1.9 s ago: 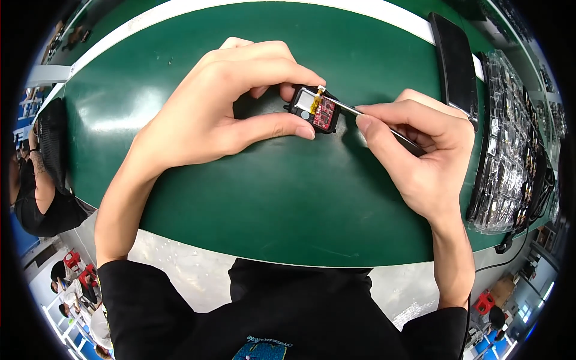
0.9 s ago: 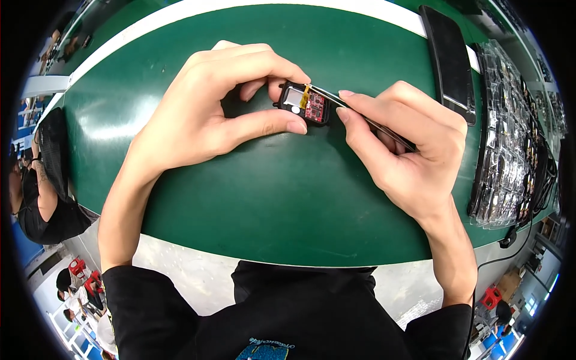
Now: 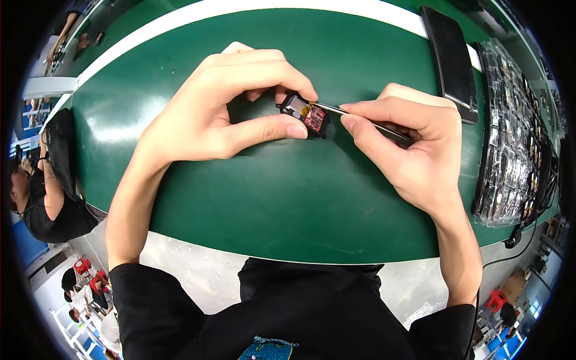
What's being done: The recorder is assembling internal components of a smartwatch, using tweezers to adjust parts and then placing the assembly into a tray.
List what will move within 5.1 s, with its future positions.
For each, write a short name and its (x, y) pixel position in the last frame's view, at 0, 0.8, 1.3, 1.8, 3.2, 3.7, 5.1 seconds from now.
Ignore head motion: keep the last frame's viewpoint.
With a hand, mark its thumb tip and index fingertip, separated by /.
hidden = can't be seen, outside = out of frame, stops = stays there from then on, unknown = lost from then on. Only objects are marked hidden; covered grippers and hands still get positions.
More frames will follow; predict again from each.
metal tweezers: (362, 121) (368, 95) (338, 80) (352, 93) (377, 76) (368, 70) (379, 87)
open black smartwatch case: (304, 114) (293, 116) (431, 28) (527, 106) (531, 114) stops
open black smartwatch case: hidden hidden hidden hidden outside (291, 63) (323, 97)
left hand: (290, 141)/(310, 100) (285, 143)/(300, 95) (429, 70)/(437, 11) (521, 113)/(529, 101) (222, 7)/outside (294, 93)/(311, 26) (308, 122)/(325, 75)
right hand: (354, 123)/(348, 111) (358, 94)/(355, 84) (344, 90)/(338, 82) (346, 97)/(341, 96) (376, 78)/(371, 76) (374, 76)/(368, 74) (376, 90)/(371, 80)

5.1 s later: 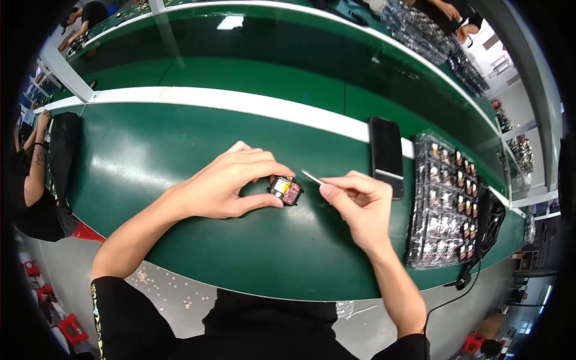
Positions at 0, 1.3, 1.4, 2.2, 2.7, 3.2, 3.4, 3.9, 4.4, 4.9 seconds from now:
metal tweezers: (324, 185) (315, 200) (312, 200) (310, 204) (310, 204) (311, 204) (319, 192) (310, 182) hidden hidden
open black smartwatch case: (286, 190) (280, 192) (276, 194) (274, 199) (273, 198) (273, 198) (273, 197) (264, 193) (429, 206) (462, 231)
left hand: (275, 205)/(290, 176) (263, 203)/(279, 178) (259, 205)/(277, 179) (260, 212)/(276, 189) (260, 211)/(274, 188) (259, 212)/(274, 187) (256, 213)/(276, 182) (253, 210)/(264, 179) (402, 221)/(420, 181) (446, 231)/(462, 222)
right hand: (321, 188)/(319, 180) (309, 200)/(309, 191) (309, 201)/(308, 192) (304, 205)/(300, 196) (304, 204)/(300, 197) (307, 205)/(305, 201) (314, 196)/(311, 190) (308, 183)/(306, 176) (302, 175)/(305, 164) (289, 180)/(296, 179)

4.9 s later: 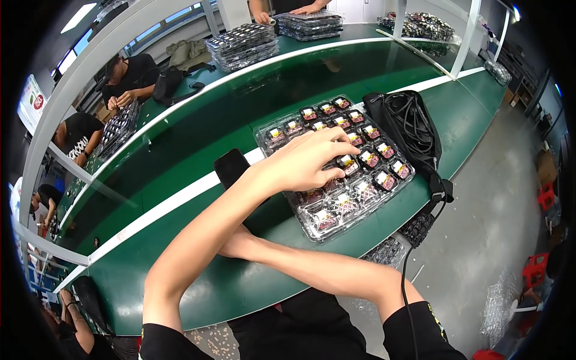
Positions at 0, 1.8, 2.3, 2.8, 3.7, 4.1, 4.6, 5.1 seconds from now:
metal tweezers: hidden hidden (217, 224) (214, 228) (215, 216) (214, 228) (215, 235) (213, 243)
open black smartwatch case: hidden (78, 248) (78, 248) (109, 251) (179, 251) (175, 249) (186, 250) (192, 251)
left hand: (341, 176)/(354, 153) (77, 318)/(104, 348) (134, 182)/(126, 190) (111, 225)/(103, 222) (206, 258)/(196, 233) (195, 262)/(184, 233) (195, 265)/(189, 242) (196, 265)/(191, 242)

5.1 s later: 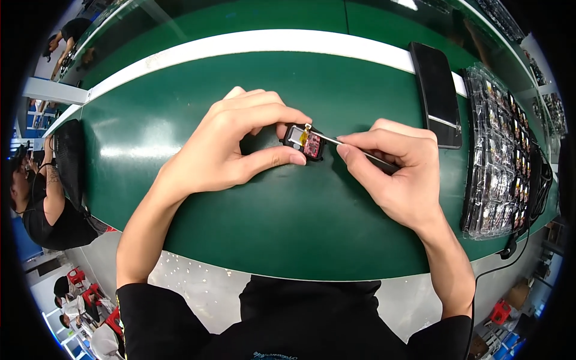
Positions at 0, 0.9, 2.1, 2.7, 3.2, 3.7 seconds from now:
right hand: (350, 152)/(347, 145) (346, 150)/(342, 134) (348, 150)/(343, 143) stops

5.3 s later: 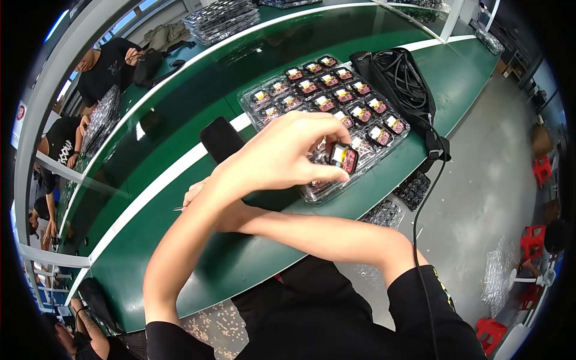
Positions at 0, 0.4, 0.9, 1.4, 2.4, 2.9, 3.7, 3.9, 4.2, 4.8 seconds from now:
metal tweezers: (182, 209) (181, 210) (210, 209) (206, 210) (207, 200) (203, 208) (206, 216) stops
open black smartwatch case: (343, 158) (368, 144) (362, 147) stops
open black smartwatch case: hidden hidden (74, 254) (87, 250) (134, 235) (146, 227) (167, 232) stops
left hand: (340, 177)/(341, 141) (358, 159)/(374, 132) (223, 173)/(220, 154) (103, 226)/(93, 229) (188, 229)/(179, 202) (189, 232)/(175, 204) (195, 244)/(185, 221) stops
right hand: (186, 215)/(190, 209) (185, 219)/(198, 213) (195, 212)/(196, 208) (203, 214)/(202, 208) (203, 204)/(201, 200) (200, 211)/(198, 206) (205, 216)/(201, 216) (204, 217)/(201, 217) (203, 218)/(198, 216) (202, 219)/(193, 215)

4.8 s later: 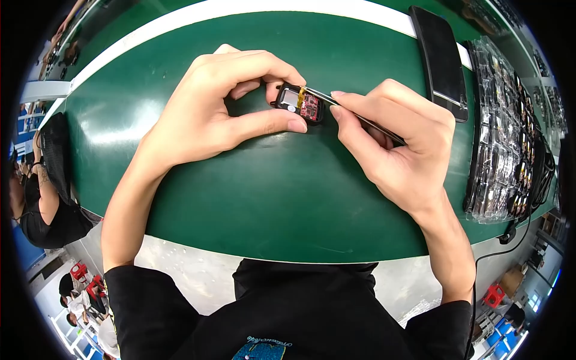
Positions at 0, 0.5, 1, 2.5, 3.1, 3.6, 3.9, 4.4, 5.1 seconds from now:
metal tweezers: (355, 115) (354, 118) (354, 120) (347, 81) (337, 75) (319, 76) (343, 88) (347, 103) (359, 67)
open black smartwatch case: (300, 103) (292, 113) (294, 116) (298, 120) (524, 74) (522, 86) stops
open black smartwatch case: hidden hidden hidden hidden hidden hidden hidden (96, 39) (174, 6)
left hand: (283, 131)/(296, 86) (274, 140)/(294, 91) (283, 141)/(299, 97) (277, 145)/(283, 90) (502, 71)/(508, 53) (488, 56)/(504, 51) outside (117, 31)/(104, 31) (162, 28)/outside
right hand: (346, 114)/(342, 100) (345, 118)/(339, 105) (348, 121)/(342, 112) (343, 83)/(338, 76) (339, 83)/(333, 80) (325, 83)/(321, 78) (341, 93)/(337, 84) (344, 103)/(341, 94) (348, 70)/(345, 67)

